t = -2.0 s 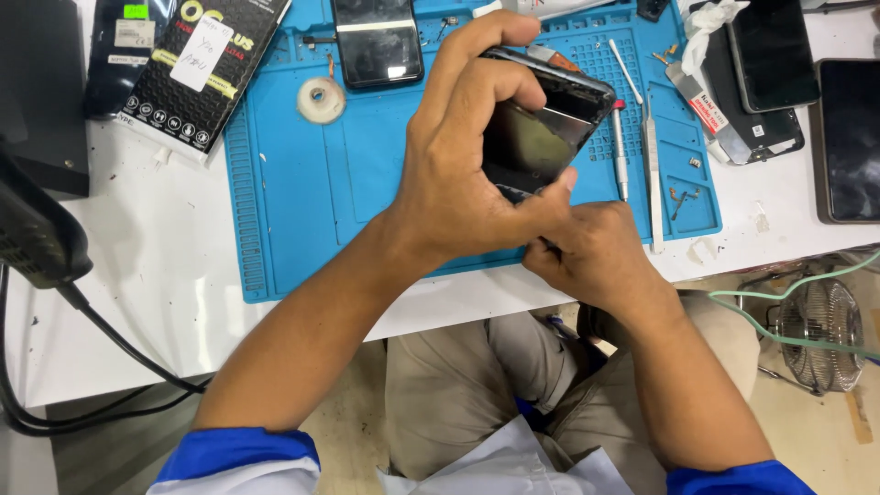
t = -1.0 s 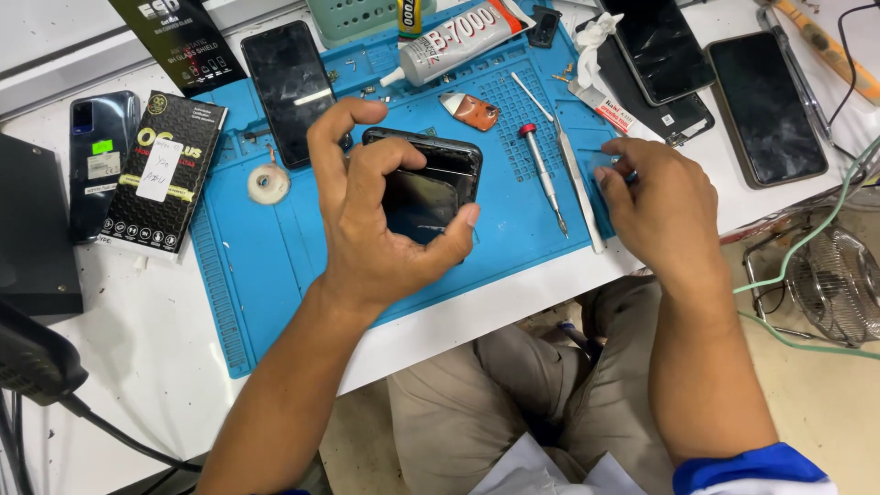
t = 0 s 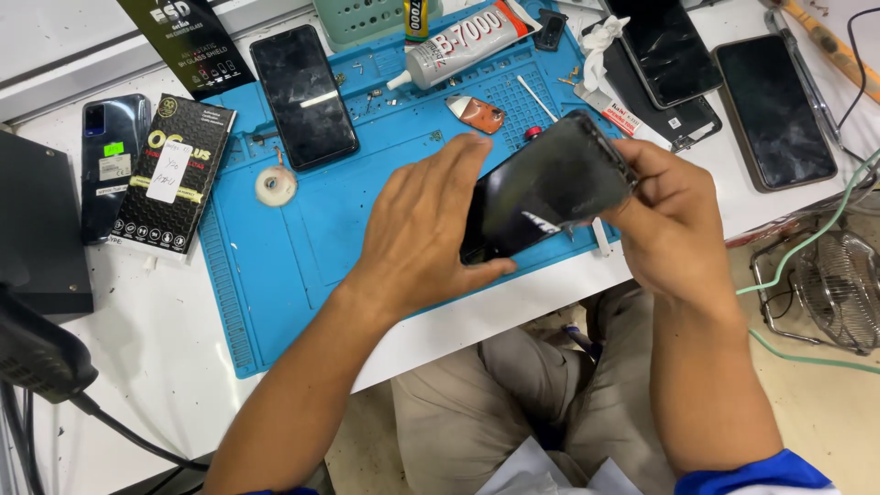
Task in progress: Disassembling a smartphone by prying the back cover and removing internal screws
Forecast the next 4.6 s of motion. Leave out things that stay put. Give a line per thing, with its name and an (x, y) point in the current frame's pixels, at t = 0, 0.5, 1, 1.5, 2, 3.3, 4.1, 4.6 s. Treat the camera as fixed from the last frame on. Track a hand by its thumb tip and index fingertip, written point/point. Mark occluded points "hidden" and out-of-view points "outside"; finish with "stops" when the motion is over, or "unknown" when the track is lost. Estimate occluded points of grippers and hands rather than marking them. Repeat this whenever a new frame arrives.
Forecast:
smartphone body: (543, 190) (465, 169) (415, 194) (411, 218) (428, 219) (495, 207) (488, 209) (482, 204)
dark vivo back cover: (473, 191) (474, 151) (434, 180) (452, 188) (480, 199) (546, 230) stops
left hand: (514, 268)/(486, 144) (474, 235)/(464, 155) (426, 231)/(442, 201) (440, 215)/(458, 201) (471, 214)/(483, 182) (505, 261)/(511, 168) (496, 263)/(523, 217) (486, 265)/(506, 239)
right hand: (589, 191)/(588, 147) (533, 226)/(543, 172) (472, 265)/(506, 188) (465, 307)/(507, 174) (487, 324)/(537, 167) (518, 300)/(553, 172) (522, 307)/(554, 174) (525, 306)/(552, 172)

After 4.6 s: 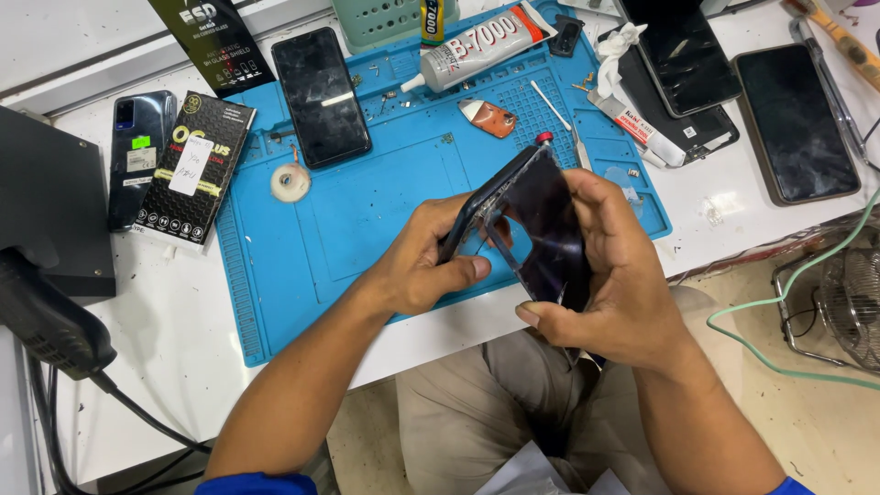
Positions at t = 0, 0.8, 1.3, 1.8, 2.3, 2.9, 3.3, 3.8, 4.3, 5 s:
smartphone body: (484, 206) (480, 206) (446, 206) (423, 193) (434, 204) (436, 199) (420, 188) (418, 185) (422, 184) (425, 187)
dark vivo back cover: (543, 237) (541, 238) (532, 256) (555, 237) (589, 234) (561, 278) (619, 206) (753, 139) (718, 160) (710, 100)
left hand: (485, 267)/(507, 242) (481, 265)/(505, 247) (463, 239)/(507, 165) (426, 211)/(482, 149) (432, 220)/(495, 166) (433, 205)/(490, 158) (416, 189)/(469, 143) (414, 186)/(463, 138) (419, 187)/(466, 137) (421, 186)/(471, 141)
right hand: (521, 309)/(554, 177) (524, 311)/(556, 176) (514, 324)/(532, 195) (555, 283)/(537, 185) (634, 233)/(531, 224) (593, 284)/(530, 274) (652, 201)/(663, 180) (815, 153)/(798, 135) (776, 161)/(753, 142) (776, 111)/(767, 76)

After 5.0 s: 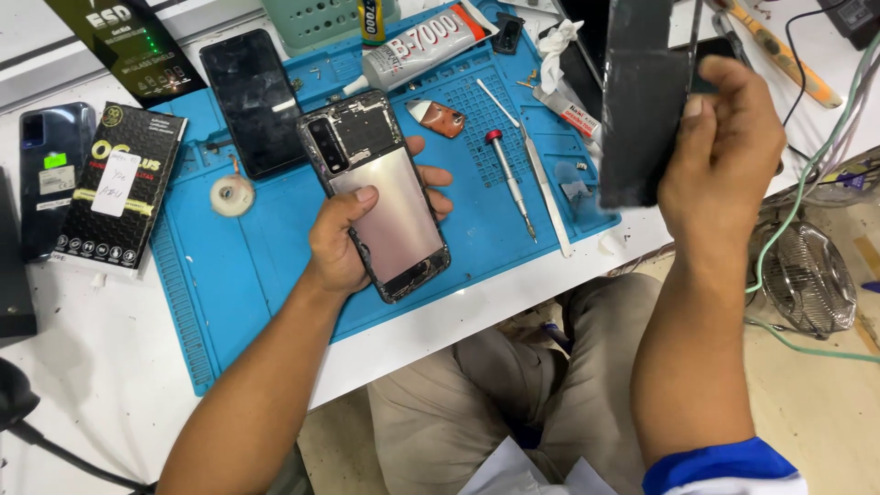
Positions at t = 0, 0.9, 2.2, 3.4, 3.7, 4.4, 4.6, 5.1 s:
smartphone body: (375, 195) (368, 204) (376, 206) (409, 244) (409, 245) (407, 250) stops
dark vivo back cover: (646, 96) (522, 22) (512, 49) stops
red-capped precision screwdriver: (512, 183) (512, 183) (512, 183) (501, 166) (494, 165) (512, 183) (511, 188) (501, 198)
left hand: (370, 196)/(420, 146) (352, 193)/(416, 151) (319, 184)/(424, 150) (440, 293)/(412, 211) (442, 287)/(405, 217) (442, 287)/(407, 212) (442, 289)/(406, 216) (434, 293)/(398, 219)
right hand: (706, 104)/(695, 71) (554, 7)/(588, 15) (381, 332)/(441, 198) (498, 188)/(506, 155) (502, 181)/(494, 133) (506, 188)/(522, 132) (505, 193)/(518, 141) (497, 197)/(510, 154)

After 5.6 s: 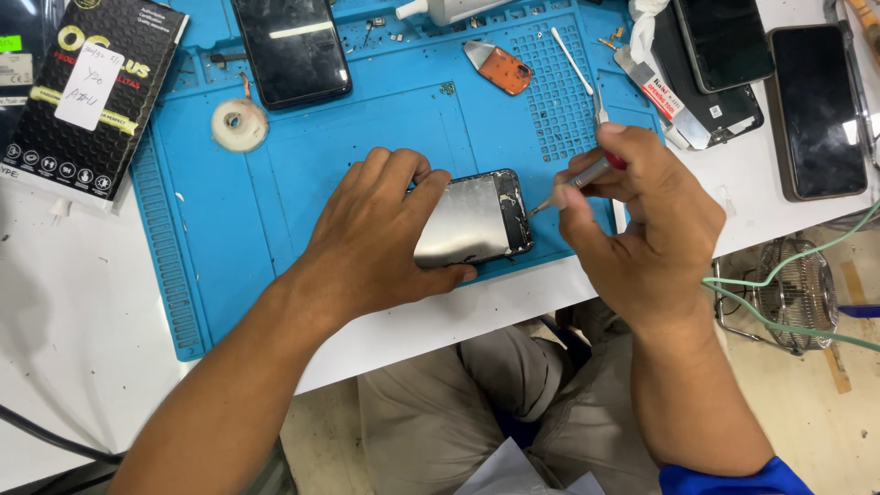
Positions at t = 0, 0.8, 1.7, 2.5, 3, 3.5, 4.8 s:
red-capped precision screwdriver: (577, 182) (569, 186) (580, 186) (574, 177) (591, 182) (641, 182) (649, 156)
left hand: (468, 276)/(444, 184) (465, 276)/(446, 180) (466, 276)/(446, 183) (465, 275)/(447, 181) (494, 260)/(496, 200) (521, 232)/(519, 229) (340, 126)/(348, 123)
right hand: (565, 181)/(608, 138) (552, 183)/(591, 143) (563, 193)/(596, 137) (550, 189)/(598, 123) (562, 200)/(599, 123) (576, 209)/(628, 124) (616, 169)/(695, 82)

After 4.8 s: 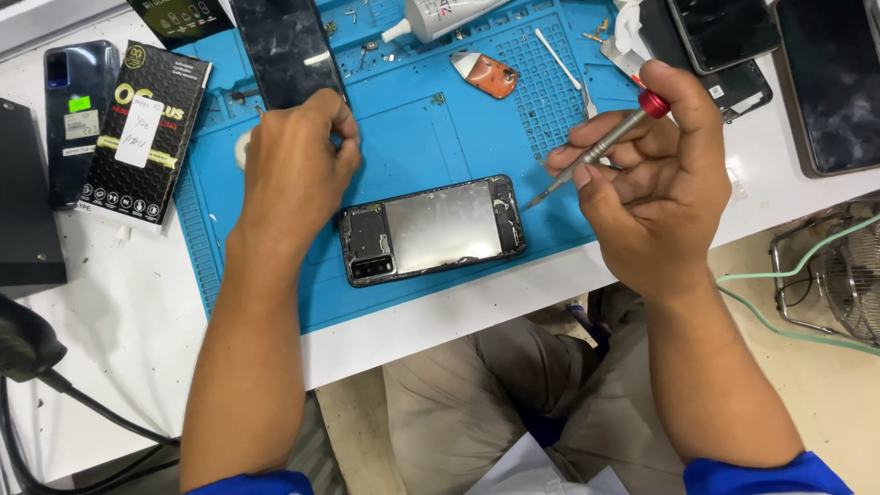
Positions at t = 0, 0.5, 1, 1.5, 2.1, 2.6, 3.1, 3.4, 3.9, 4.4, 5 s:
red-capped precision screwdriver: (594, 151) (581, 155) (576, 160) (551, 166) (542, 171) (517, 169) (525, 172) (521, 167) (523, 174) (528, 171) (535, 172)
left hand: (343, 145)/(348, 142) (324, 152)/(335, 144) (449, 222)/(444, 164) (479, 267)/(470, 183) stops
right hand: (588, 164)/(648, 75) (570, 167)/(630, 87) (563, 172)/(624, 94) (542, 176)/(588, 107) (539, 177)/(568, 126) (506, 168)/(520, 131) (521, 167)/(535, 124) (509, 165)/(532, 123) (523, 175)/(534, 129) (514, 181)/(542, 134) (527, 173)/(551, 133)

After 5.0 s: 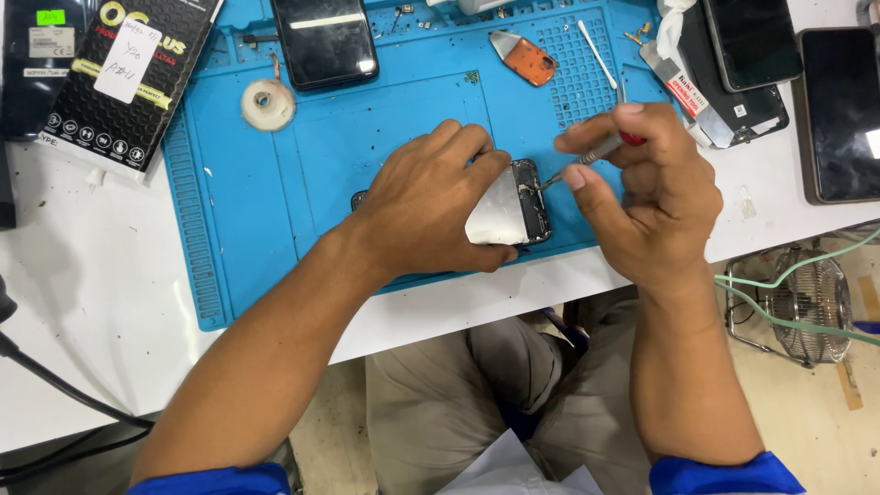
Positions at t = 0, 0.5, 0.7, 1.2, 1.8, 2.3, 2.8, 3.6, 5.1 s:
red-capped precision screwdriver: (591, 158) (584, 168) (587, 162) (595, 163) (595, 147) (569, 164) (568, 162) stops
right hand: (577, 159)/(621, 117) (571, 174)/(612, 136) (577, 167)/(623, 124) (590, 168)/(634, 120) (591, 169)/(612, 96) (548, 181)/(542, 163) (541, 178)/(540, 164) (547, 179)/(544, 169) (557, 187)/(558, 169)

